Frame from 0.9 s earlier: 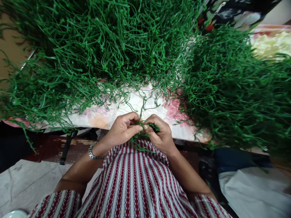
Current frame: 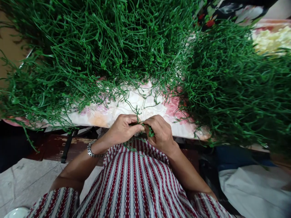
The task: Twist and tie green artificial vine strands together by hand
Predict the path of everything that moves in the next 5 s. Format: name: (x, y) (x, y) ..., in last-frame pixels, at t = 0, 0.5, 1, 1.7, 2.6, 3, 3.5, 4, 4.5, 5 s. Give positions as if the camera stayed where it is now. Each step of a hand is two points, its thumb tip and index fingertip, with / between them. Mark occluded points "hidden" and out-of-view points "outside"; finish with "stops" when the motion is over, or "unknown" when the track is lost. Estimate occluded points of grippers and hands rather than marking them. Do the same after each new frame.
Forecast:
small bunch of green vine strands: (151, 131) (149, 136) (152, 138) (155, 119) (154, 123) (155, 128) (158, 129) (153, 131) (156, 124) (149, 127)
branched green artificial vine sprig: (138, 125) (138, 136) (139, 143) (141, 126) (143, 126) (141, 128) (141, 130) (141, 127) (137, 128) (137, 127)
left hand: (143, 126)/(138, 131) (141, 131)/(133, 136) (142, 143)/(132, 142) (145, 117)/(141, 121) (147, 119)/(145, 120) (143, 121)/(140, 123) (144, 121)/(139, 125) (143, 132)/(136, 136) (141, 129)/(136, 132) (141, 123)/(135, 128)
right hand: (147, 128)/(143, 125) (147, 133)/(143, 135) (145, 139)/(149, 143) (147, 119)/(146, 118) (144, 124)/(145, 125) (145, 129)/(145, 131) (147, 130)/(145, 132) (145, 131)/(145, 135) (146, 128)/(145, 132) (139, 128)/(140, 131)

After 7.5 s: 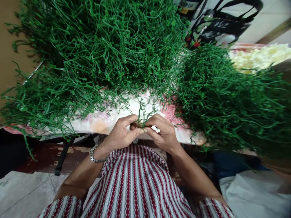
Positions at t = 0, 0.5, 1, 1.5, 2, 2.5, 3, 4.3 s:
branched green artificial vine sprig: (141, 119) (147, 128) (147, 131) (148, 135) (150, 135) (147, 137) (148, 135) (147, 130)
left hand: (143, 130)/(139, 128) (143, 132)/(145, 134) (146, 136)/(147, 136) (151, 146)/(148, 145) (154, 144)/(148, 143) (150, 147)/(144, 146) (152, 143)/(146, 144) (152, 140)/(148, 143)
right hand: (145, 128)/(145, 128) (147, 136)/(147, 135) (150, 144)/(151, 142) (155, 148)/(154, 147) (157, 145)/(158, 149) (154, 149)/(157, 153) (154, 144)/(156, 148) (161, 134)/(156, 138)

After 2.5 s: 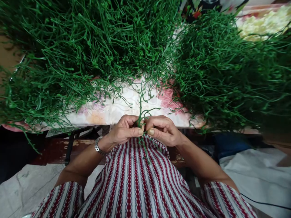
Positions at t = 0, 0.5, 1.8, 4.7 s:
branched green artificial vine sprig: (141, 122) (142, 120) (141, 116) hidden
left hand: (144, 131)/(140, 132) (146, 127)/(141, 129) (147, 124)/(143, 128) unknown
right hand: (149, 132)/(152, 136) (149, 128)/(152, 132) (155, 117)/(151, 123) (168, 87)/(163, 74)

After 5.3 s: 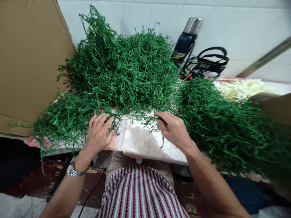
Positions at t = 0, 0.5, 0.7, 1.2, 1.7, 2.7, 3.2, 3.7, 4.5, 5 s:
bushy green artificial vine sprig: (150, 123) (174, 131) (166, 133) (165, 143) (162, 148) (158, 150) (158, 155) (163, 157) (158, 153) (161, 148)
left hand: (113, 129)/(115, 119) (113, 128)/(118, 118) (137, 136)/(146, 127) (153, 144)/(161, 143) (149, 145)/(158, 144) (155, 147)/(157, 150) (149, 153)/(150, 160) (144, 158)/(149, 168) (154, 129)/(153, 126) (168, 131)/(167, 133)
right hand: (160, 119)/(154, 115) (192, 131)/(192, 120) (175, 139)/(176, 126) (177, 149)/(170, 145) (173, 151)/(170, 149) (158, 160)/(159, 148) (161, 158)/(161, 159) (187, 176)/(185, 181) outside (165, 140)/(166, 130)

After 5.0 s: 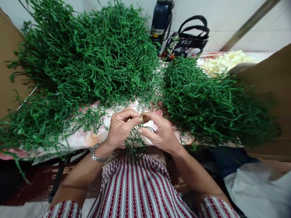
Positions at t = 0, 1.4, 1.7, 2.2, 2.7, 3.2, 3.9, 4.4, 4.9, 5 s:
bushy green artificial vine sprig: (135, 137) (129, 148) (131, 150) (137, 156) (118, 149) (121, 147) (125, 147) (123, 144) (125, 143) (127, 142)
left hand: (143, 118)/(141, 120) (134, 130)/(136, 133) (133, 136)/(134, 142) (126, 150)/(127, 162) (127, 131)/(126, 135) (130, 125)/(130, 128) (128, 126)/(127, 130) (119, 114)/(117, 121) (129, 114)/(131, 118) (134, 116)/(137, 119)
right hand: (140, 127)/(141, 117) (134, 135)/(134, 128) (136, 138)/(137, 140) (145, 155)/(147, 157) unknown

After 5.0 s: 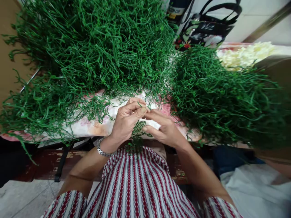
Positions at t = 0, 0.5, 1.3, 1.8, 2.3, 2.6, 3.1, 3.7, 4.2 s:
bushy green artificial vine sprig: (137, 134) (139, 134) (137, 150) (139, 172) (114, 143) (127, 139) (131, 136) (131, 138) (138, 176)
left hand: (147, 107)/(149, 111) (136, 125)/(138, 123) (137, 143)/(131, 149) (129, 161)/(121, 162) (121, 137)/(117, 143) (135, 122)/(130, 125) (134, 123)/(132, 126) (132, 137)/(129, 140) (122, 168)/(119, 179)
right hand: (148, 126)/(144, 117) (141, 127)/(140, 124) (141, 144)/(147, 146) (148, 163)/(148, 175) unknown

